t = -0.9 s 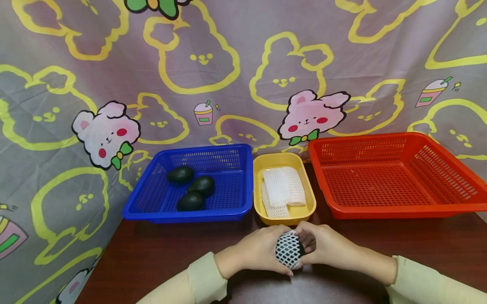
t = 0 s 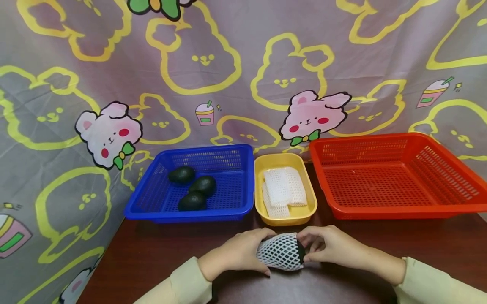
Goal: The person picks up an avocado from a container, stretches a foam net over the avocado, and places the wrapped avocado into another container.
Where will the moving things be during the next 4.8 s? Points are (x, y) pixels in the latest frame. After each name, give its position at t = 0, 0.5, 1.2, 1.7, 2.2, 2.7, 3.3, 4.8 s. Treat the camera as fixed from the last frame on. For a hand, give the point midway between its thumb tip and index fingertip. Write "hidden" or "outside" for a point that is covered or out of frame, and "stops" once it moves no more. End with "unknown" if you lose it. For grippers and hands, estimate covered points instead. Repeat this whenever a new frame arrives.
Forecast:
left hand: (275, 255) (280, 254) (288, 254) (283, 252) (284, 253) (280, 251) (276, 251) (257, 235)
right hand: (300, 251) (301, 254) (301, 253) (302, 254) (303, 258) (304, 257) (309, 241) (285, 254)

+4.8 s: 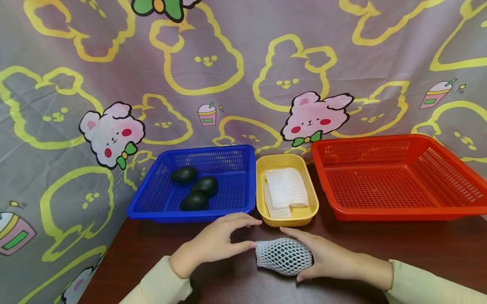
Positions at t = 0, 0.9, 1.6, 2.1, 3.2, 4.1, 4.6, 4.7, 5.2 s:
dark green avocado: (288, 256) (288, 256) (293, 242) (299, 235) (325, 213) (358, 180) (373, 174) (377, 174) (385, 178)
white foam net: (285, 256) (285, 256) (290, 242) (297, 235) (324, 213) (357, 180) (373, 174) (376, 174) (385, 178)
left hand: (259, 235) (253, 231) (237, 218) (230, 211) (203, 200) (200, 197) stops
right hand: (287, 255) (288, 256) (293, 242) (301, 233) (328, 210) (363, 182) (381, 176) (384, 176) (391, 178)

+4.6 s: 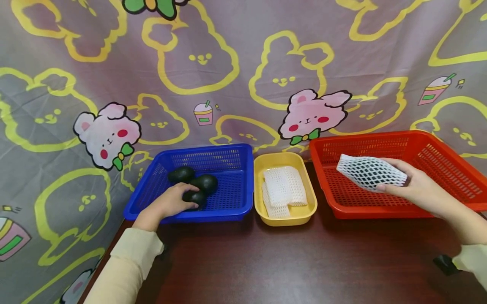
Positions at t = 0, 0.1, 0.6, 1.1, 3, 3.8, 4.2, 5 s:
dark green avocado: (371, 172) (375, 172) (383, 176) (390, 179) (396, 187) (397, 189) stops
white foam net: (371, 172) (374, 172) (383, 176) (391, 179) (395, 188) (399, 191) (403, 194) (403, 194)
dark green avocado: (194, 199) (195, 199) (194, 198) (195, 198) (196, 198) (192, 195) (192, 191) (196, 188)
left hand: (198, 198) (197, 197) (197, 198) (198, 199) (202, 200) (199, 197) (199, 191) (205, 189)
right hand: (380, 174) (382, 174) (389, 176) (398, 179) (404, 188) (410, 187) unknown

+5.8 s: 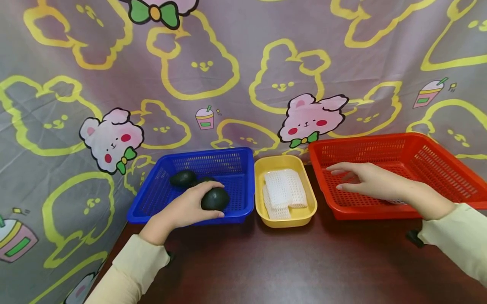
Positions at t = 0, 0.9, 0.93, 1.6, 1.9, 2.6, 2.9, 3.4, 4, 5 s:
dark green avocado: (215, 199) (230, 206) (232, 207) (248, 219) (252, 223) (265, 238) (271, 245) (280, 249) (293, 252) (291, 250)
left hand: (223, 200) (241, 207) (242, 207) (258, 221) (262, 225) (274, 240) (279, 248) (288, 253) (301, 255) (298, 254)
right hand: (332, 182) (307, 187) (306, 188) (296, 192) (293, 193) (289, 196) (289, 197) stops

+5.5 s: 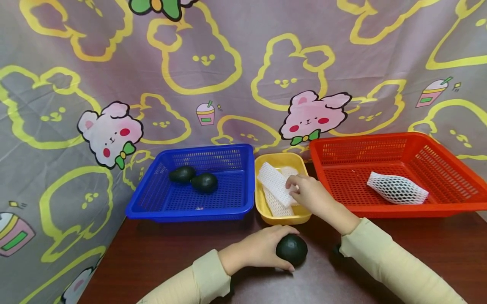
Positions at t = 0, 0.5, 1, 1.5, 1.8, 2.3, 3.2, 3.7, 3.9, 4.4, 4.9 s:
white foam net: (277, 184) (279, 182) (283, 185) (286, 187) (288, 187) (291, 191) (295, 207) (286, 219) (284, 222) (282, 225) (279, 221)
left hand: (297, 252) (297, 254) (297, 253) (291, 237) (285, 229) (280, 219) (273, 213) (280, 219) (283, 223) (284, 227) (281, 223)
right hand: (289, 193) (292, 184) (297, 185) (305, 183) (306, 184) (310, 185) (311, 194) (299, 208) (294, 211) (287, 213) (289, 212)

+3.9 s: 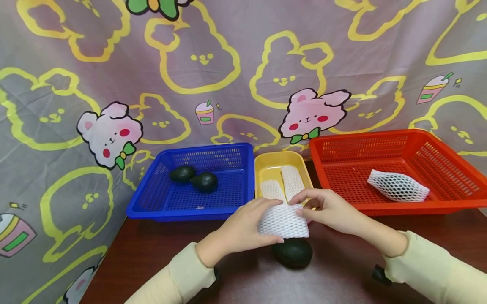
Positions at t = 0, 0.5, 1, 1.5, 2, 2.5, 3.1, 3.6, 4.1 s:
white foam net: (284, 220) (282, 223) (278, 220) (275, 219) (275, 242) (275, 239) (273, 236) (271, 234) (267, 250)
left hand: (282, 221) (284, 226) (280, 222) (280, 221) (280, 228) (265, 234) (254, 230) (264, 230) (267, 232)
right hand: (294, 210) (286, 212) (288, 211) (287, 217) (281, 225) (285, 227) (292, 227) (288, 231) (284, 256)

